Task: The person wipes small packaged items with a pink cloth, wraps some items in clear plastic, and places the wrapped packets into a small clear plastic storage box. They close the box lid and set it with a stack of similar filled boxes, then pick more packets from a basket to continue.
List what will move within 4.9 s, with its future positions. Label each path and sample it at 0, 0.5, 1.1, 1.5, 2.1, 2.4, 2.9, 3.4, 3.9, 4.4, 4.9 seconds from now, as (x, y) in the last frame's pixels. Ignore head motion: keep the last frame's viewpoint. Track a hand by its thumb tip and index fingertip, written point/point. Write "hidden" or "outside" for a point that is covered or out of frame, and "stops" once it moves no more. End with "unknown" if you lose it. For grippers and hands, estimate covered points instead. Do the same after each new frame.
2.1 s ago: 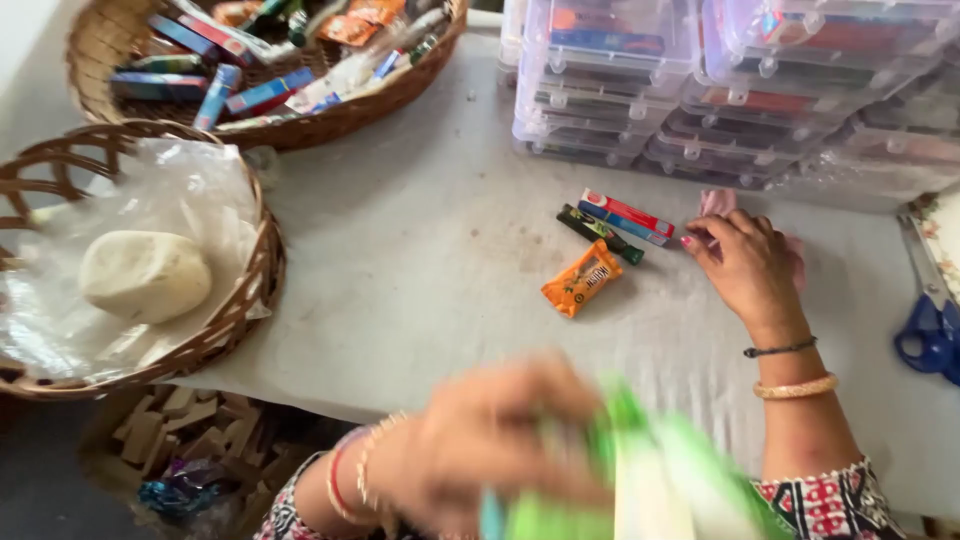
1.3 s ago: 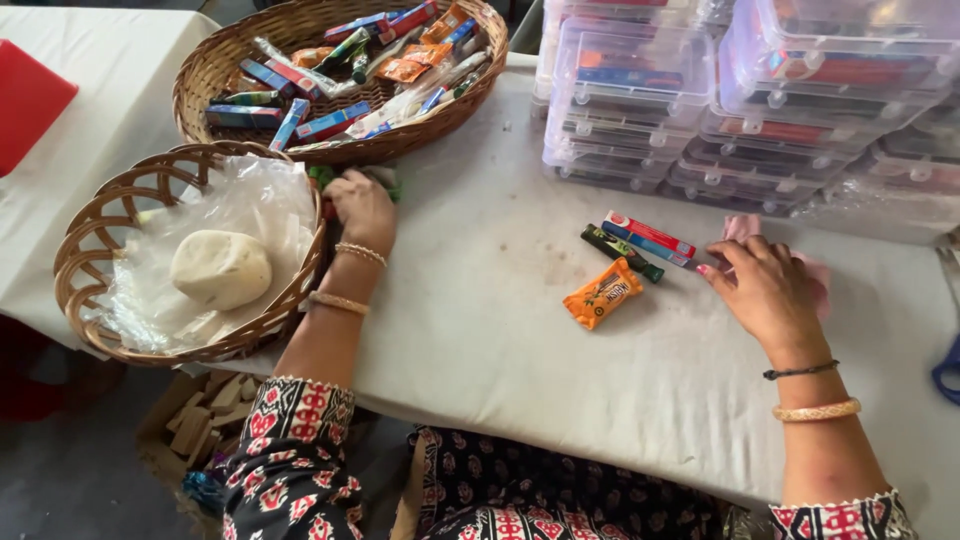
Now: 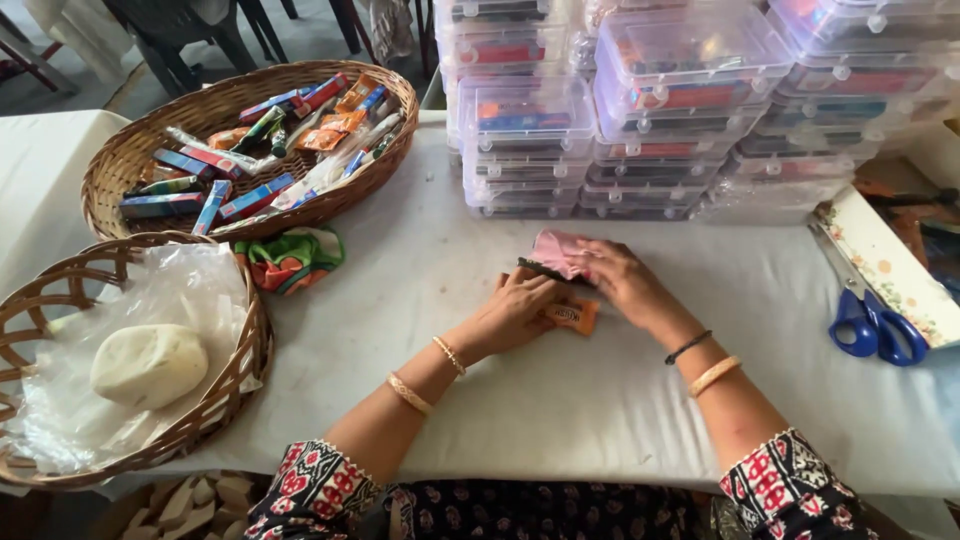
pink cloth: (562, 253) (553, 271) (606, 265) (646, 245) (665, 258) (668, 257) (657, 260) (662, 266) (662, 274) stops
orange soap packet: (567, 314) (563, 305) (558, 296) (561, 291) (564, 294) (562, 301) stops
small dark green carton: (546, 273) (522, 260) (547, 268) (558, 266) (561, 267) stops
small blue and red toothpaste carton: (579, 252) (590, 245) (589, 235) (581, 261) stops
left hand: (554, 328)/(570, 300) (554, 314)/(551, 268) (549, 309)/(549, 270) (539, 300)/(546, 267) (538, 301)/(551, 274) (530, 303)/(555, 278) (444, 308)/(452, 290) (109, 311)/(111, 304) (180, 297)/(165, 284) (164, 300)/(163, 294) (163, 310)/(167, 302)
right hand: (588, 274)/(575, 258) (579, 286)/(569, 275) (614, 257)/(615, 234) (639, 253)/(625, 234) (638, 244)/(638, 240) (644, 243)/(647, 248) (636, 261)/(638, 248) (637, 279)/(631, 249) (637, 251)/(643, 241) (651, 238)/(653, 234) (193, 364)/(183, 342)

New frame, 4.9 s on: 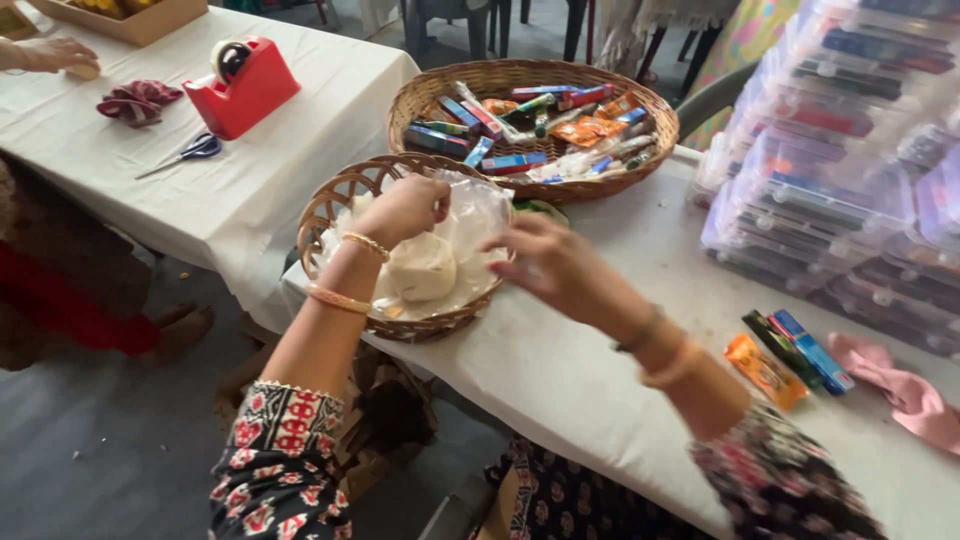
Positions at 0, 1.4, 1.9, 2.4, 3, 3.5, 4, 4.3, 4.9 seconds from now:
small dark green carton: (783, 349) (783, 349) (783, 349) (783, 349) (783, 349) (783, 349) (777, 341) (790, 311) (792, 320)
small clear plastic bag: (468, 207) (449, 117) (770, 263) (718, 328) (726, 335) (728, 357) (702, 355) stops
left hand: (433, 218)/(438, 213) (394, 108)/(393, 104) (704, 260)/(715, 254) (749, 293)/(748, 292) (749, 282)/(744, 278) (737, 294)/(726, 293) (733, 291)/(732, 289) (732, 291)/(731, 289) (739, 292)/(743, 290)
right hand: (499, 267)/(495, 247) (502, 199)/(515, 160) (836, 275)/(813, 254) (778, 319)/(768, 313) (778, 313)/(780, 316) (814, 307)/(805, 314) (777, 358)/(783, 331) (795, 327)/(801, 315) (792, 339)/(783, 309)

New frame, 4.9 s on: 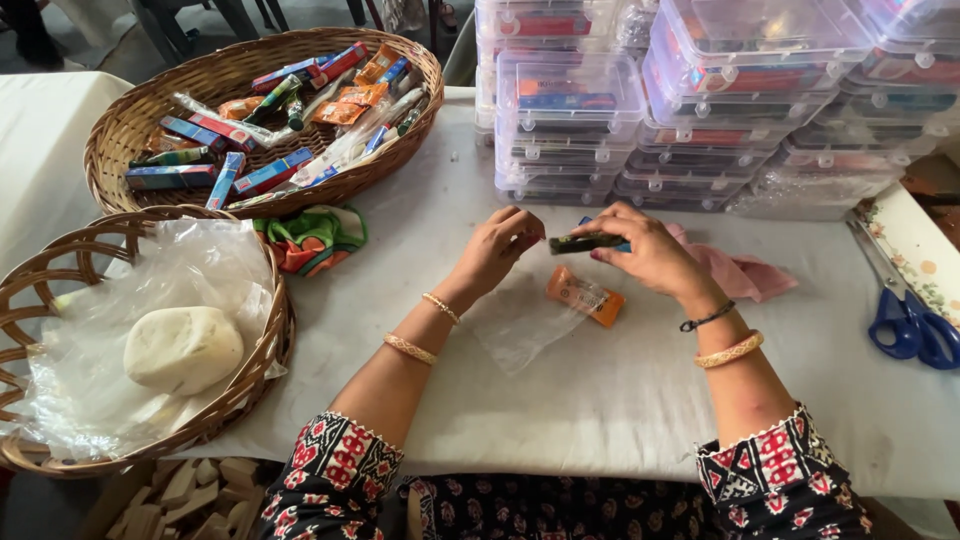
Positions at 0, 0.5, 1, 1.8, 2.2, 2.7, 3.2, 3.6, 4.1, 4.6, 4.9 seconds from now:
small dark green carton: (585, 243) (550, 272) (542, 276) (508, 303) (496, 305) (495, 303) (498, 302) (494, 300) stops
small blue and red toothpaste carton: (612, 240) (612, 240) (612, 240) (612, 240) (612, 240) (601, 233) (593, 233) (534, 262) (539, 260) (493, 273) (492, 273)
small clear plastic bag: (530, 307) (523, 302) (523, 298) (512, 287) (503, 281) (502, 274) stops
left hand: (534, 233)/(536, 230) (533, 232)/(533, 228) (530, 232)/(530, 227) (512, 214)/(511, 202) (506, 231)/(493, 227) (513, 222)/(501, 217) (503, 217)/(497, 214) (500, 215)/(494, 213) (497, 225)/(497, 215) (498, 220)/(497, 209) (502, 216)/(497, 203)
right hand: (590, 261)/(573, 235) (583, 274)/(556, 255) (571, 258)/(570, 239) (537, 283)/(534, 228) (533, 307)/(517, 241) (579, 257)/(570, 219) (604, 234)/(607, 219) (562, 268)/(546, 248) (574, 258)/(557, 235) (545, 256)/(541, 251) (542, 258)/(527, 253)

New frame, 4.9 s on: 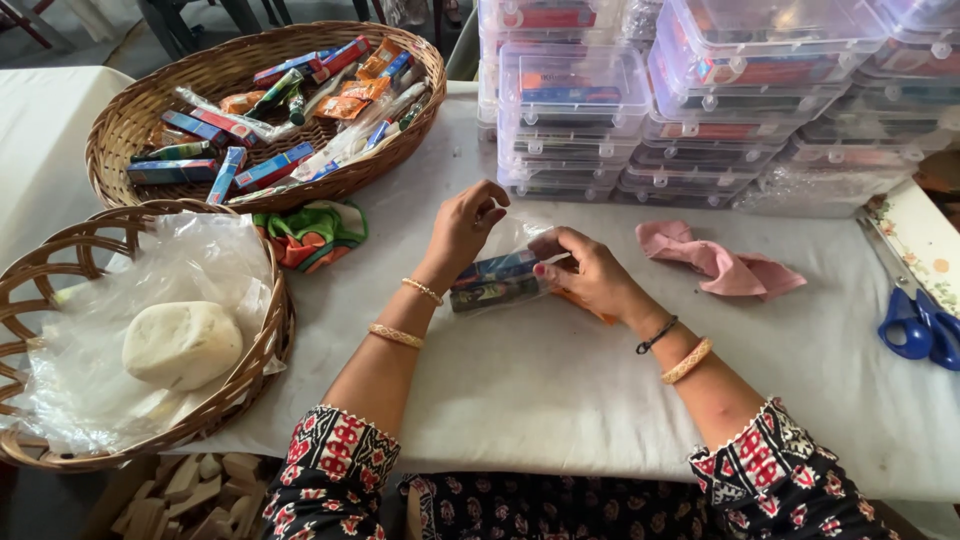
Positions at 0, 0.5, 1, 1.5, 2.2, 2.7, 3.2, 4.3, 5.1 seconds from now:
pink cloth: (720, 264) (720, 264) (720, 264) (720, 264) (720, 264) (720, 264) (720, 264) (720, 264) (614, 233)
orange soap packet: (591, 305) (591, 305) (591, 305) (605, 250) (570, 234) (528, 237) (496, 238) (477, 240) (483, 243)
small dark green carton: (495, 293) (497, 289) (494, 279) (496, 281) (494, 282) (495, 279) (496, 279) (466, 282) (496, 283)
small blue and red toothpaste carton: (497, 270) (497, 268) (493, 261) (496, 261) (493, 262) (497, 261) (499, 261) (469, 261) (504, 265)
left hand: (506, 213)/(501, 200) (484, 219)/(457, 211) (477, 209)/(472, 207) (469, 200)/(458, 195) (467, 215)/(460, 207) (452, 213)/(461, 198) (463, 211)/(461, 200) (562, 268)/(536, 237) (497, 215)/(494, 212)
right hand: (547, 255)/(532, 250) (540, 277)/(532, 262) (567, 255)/(564, 238) (599, 272)/(601, 228) (582, 234)/(586, 217) (558, 243)/(564, 207) (590, 212)/(560, 194) (556, 250)/(562, 223) (625, 236)/(629, 215)

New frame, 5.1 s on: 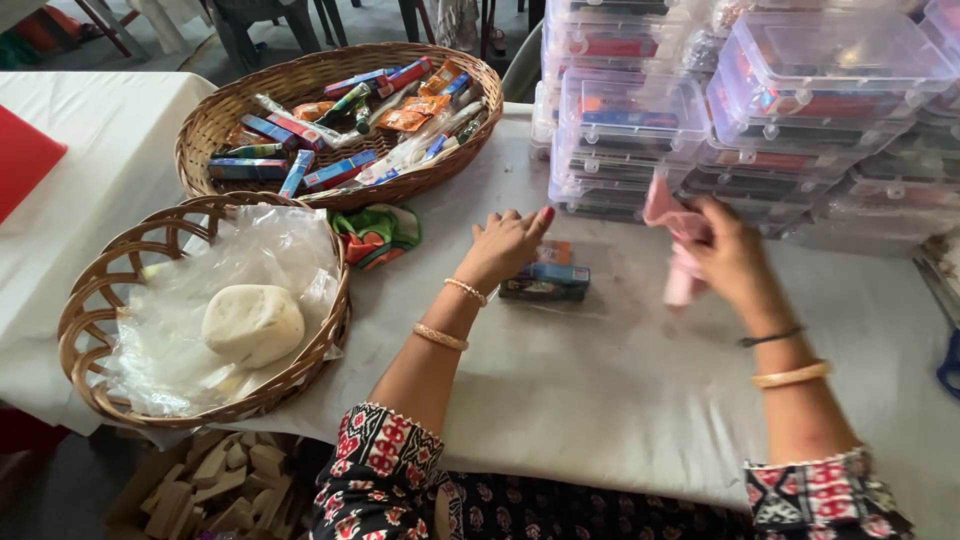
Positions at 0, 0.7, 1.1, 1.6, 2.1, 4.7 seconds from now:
pink cloth: (678, 240) (598, 240) (601, 240) (665, 255) (678, 258) (710, 270)
small blue and red toothpaste carton: (550, 274) (564, 273) (575, 285) (542, 270) (542, 270) (532, 267)
left hand: (548, 225)/(543, 222) (564, 247)/(570, 216) (591, 259)/(573, 237) (426, 212)/(419, 199) (422, 225)/(416, 211) (625, 303)/(619, 277)
right hand: (674, 252)/(679, 232) (593, 259)/(596, 237) (617, 259)/(604, 241) (686, 262)/(682, 265) (703, 256)/(702, 250) unknown

